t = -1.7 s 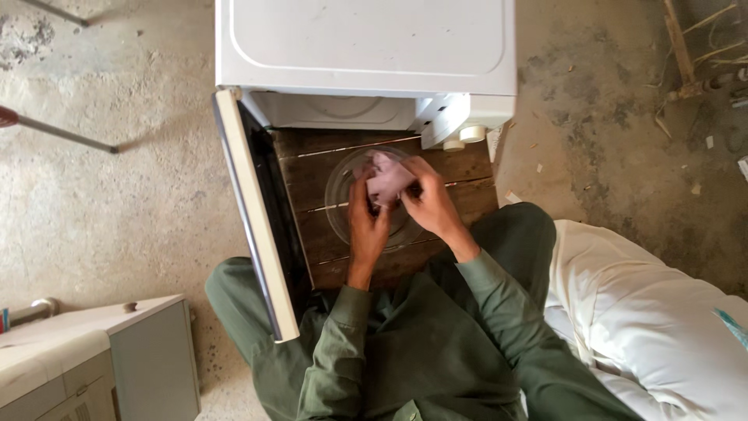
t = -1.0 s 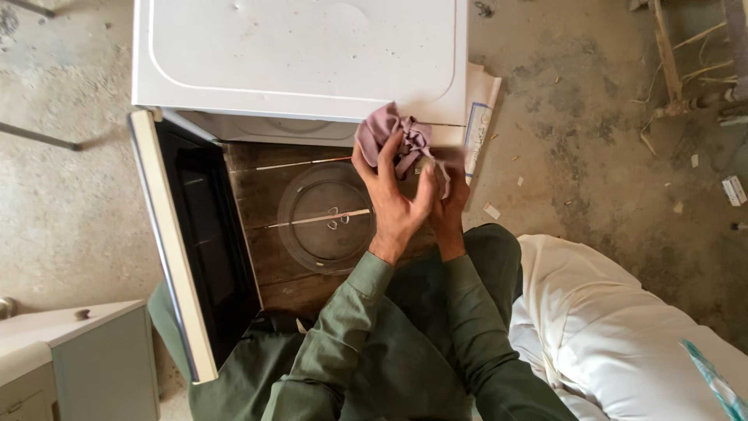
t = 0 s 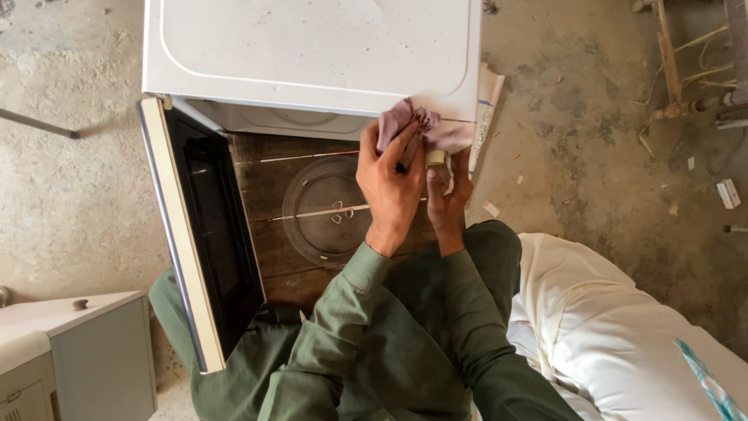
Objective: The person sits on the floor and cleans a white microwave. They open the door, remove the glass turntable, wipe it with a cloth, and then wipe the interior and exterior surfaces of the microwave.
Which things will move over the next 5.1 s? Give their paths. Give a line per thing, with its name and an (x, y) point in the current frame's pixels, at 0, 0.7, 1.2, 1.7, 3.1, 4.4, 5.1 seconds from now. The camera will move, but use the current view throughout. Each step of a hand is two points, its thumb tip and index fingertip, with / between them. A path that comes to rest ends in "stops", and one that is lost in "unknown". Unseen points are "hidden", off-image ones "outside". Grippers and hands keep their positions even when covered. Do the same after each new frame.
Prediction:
mauve cleaning cloth: (411, 126) (406, 139) (384, 147) (405, 137) (405, 133) (399, 148) (399, 133)
left hand: (417, 146)/(411, 127) (403, 155)/(404, 130) (389, 167)/(387, 141) (404, 154)/(406, 127) (411, 131)/(405, 117) (413, 148)/(404, 137) (411, 143)/(410, 130)
right hand: (431, 168)/(469, 140) (433, 168)/(471, 140) (465, 165)/(471, 134) (450, 50)/(493, 21) (470, 46)/(474, 42) (456, 50)/(472, 42) (451, 48)/(470, 39)

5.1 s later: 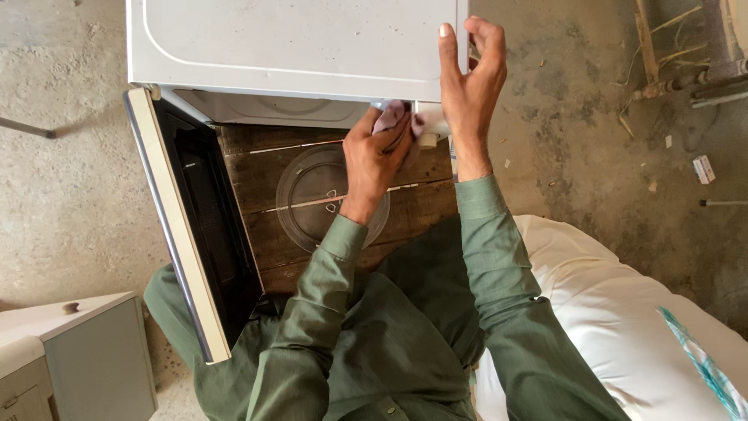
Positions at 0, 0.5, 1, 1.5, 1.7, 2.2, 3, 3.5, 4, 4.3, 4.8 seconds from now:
mauve cleaning cloth: (396, 120) (396, 122) (398, 121) (397, 121) (399, 118) (397, 122) (387, 135) (392, 108) (332, 102) (250, 96) (225, 98)
left hand: (408, 130)/(407, 117) (407, 131)/(406, 115) (411, 128)/(410, 114) (408, 131)/(407, 120) (409, 129)/(409, 115) (411, 128)/(410, 114) (394, 142)/(390, 137) (409, 130)/(391, 105) (345, 114)/(332, 104) (263, 105)/(249, 98) (247, 104)/(226, 95)

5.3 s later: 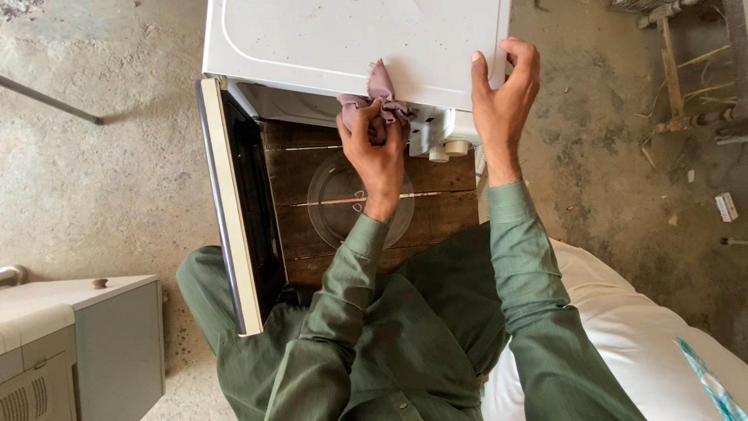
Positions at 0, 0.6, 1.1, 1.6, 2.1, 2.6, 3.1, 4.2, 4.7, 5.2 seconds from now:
mauve cleaning cloth: (376, 109) (275, 96) (370, 108) (426, 119) (399, 133) (360, 117) hidden hidden hidden (377, 145)
left hand: (392, 119)/(381, 110) (290, 102)/(279, 91) (385, 115)/(377, 110) (438, 140)/(436, 112) (409, 153)/(411, 138) (375, 134)/(375, 113) (385, 95)/(386, 95) (345, 48)/(333, 30) (394, 102)/(386, 80) (363, 162)/(367, 141)
right hand: (478, 57)/(501, 47) (476, 58)/(499, 49) (477, 57)/(501, 48) (475, 58)/(500, 47) (476, 60)/(499, 50) (476, 58)/(499, 48) (474, 60)/(494, 52) (473, 63)/(497, 51) (473, 61)/(496, 50) (516, 65)/(519, 63)

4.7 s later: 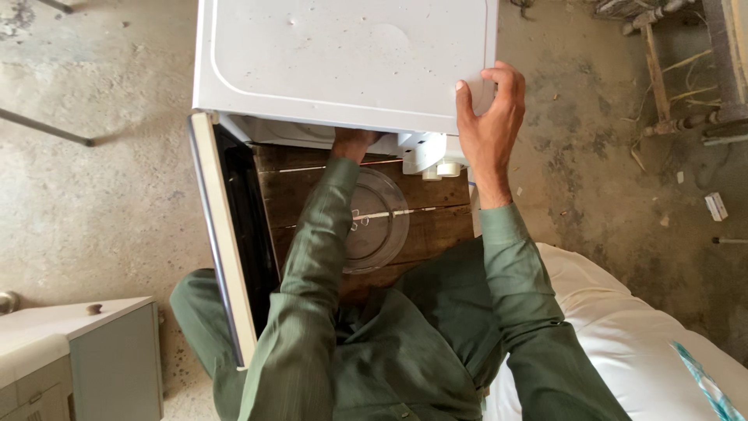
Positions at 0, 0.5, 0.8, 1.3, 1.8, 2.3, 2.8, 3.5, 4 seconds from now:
mauve cleaning cloth: hidden (369, 167) (350, 212) (345, 142) (305, 138) (292, 139) (280, 140) (367, 153) (370, 203)
left hand: (384, 120)/(376, 98) (354, 184)/(358, 163) (337, 218)/(341, 198) (325, 195)/(312, 174) (326, 178)/(302, 144) (326, 176)/(308, 148) (331, 169)/(312, 151) (322, 174)/(303, 148) (318, 177)/(299, 147)
right hand: (461, 86)/(484, 76) (503, 95)/(506, 92) (351, 243)/(355, 209) (364, 166)/(340, 136) (315, 146)/(310, 137) (308, 139)/(309, 130) (289, 134)/(285, 122) (386, 132)/(384, 123) (381, 204)/(381, 181)

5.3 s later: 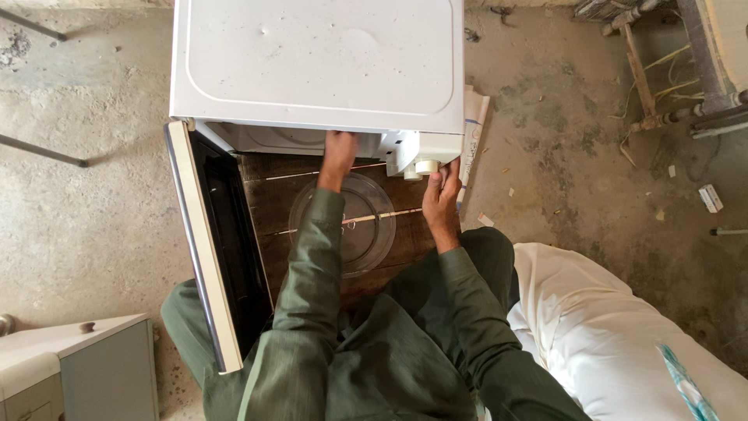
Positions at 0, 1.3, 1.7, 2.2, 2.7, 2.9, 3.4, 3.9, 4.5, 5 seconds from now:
mauve cleaning cloth: hidden (387, 153) (400, 141) (387, 151) (386, 152) (401, 142) (425, 177) (411, 185) (407, 169) (404, 170)
left hand: (358, 123)/(349, 115) (393, 167)/(394, 153) (404, 166)/(406, 146) (394, 162)/(395, 147) (394, 161)/(395, 147) (409, 156)/(406, 139) (415, 141)/(406, 137) (404, 167)/(402, 159) stops
right hand: (436, 172)/(453, 144) (435, 171)/(448, 143) (436, 171)/(441, 146) (435, 172)/(443, 145) (433, 171)/(445, 145) (435, 169)/(442, 145) (430, 168)/(437, 145) (435, 171)/(444, 146) (434, 170)/(437, 148) (434, 170)/(436, 148)

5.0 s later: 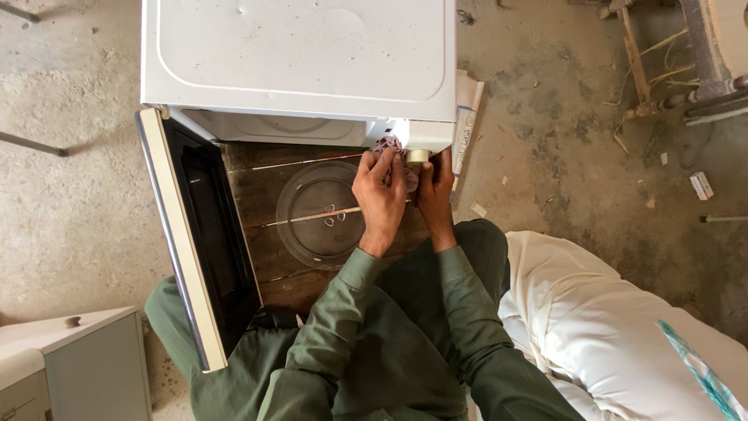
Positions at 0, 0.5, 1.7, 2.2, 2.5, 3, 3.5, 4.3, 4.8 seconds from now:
mauve cleaning cloth: (395, 160) (396, 160) (389, 143) (474, 135) (419, 136) (391, 180) (391, 182) (414, 146) (426, 177)
left hand: (397, 153)/(394, 144) (399, 154)/(394, 145) (350, 163)/(355, 124) (351, 166)/(357, 127) (356, 166)/(359, 130) (358, 167)/(359, 135) (359, 167)/(360, 142) (359, 168)/(360, 150) (378, 193)/(368, 158)
right hand: (426, 160)/(429, 137) (425, 162)/(431, 135) (398, 140)/(401, 128) (482, 132)/(489, 116) (425, 145)/(426, 123) (410, 175)/(426, 154) (398, 178)/(405, 164) (412, 155)/(408, 134) (458, 173)/(456, 168)

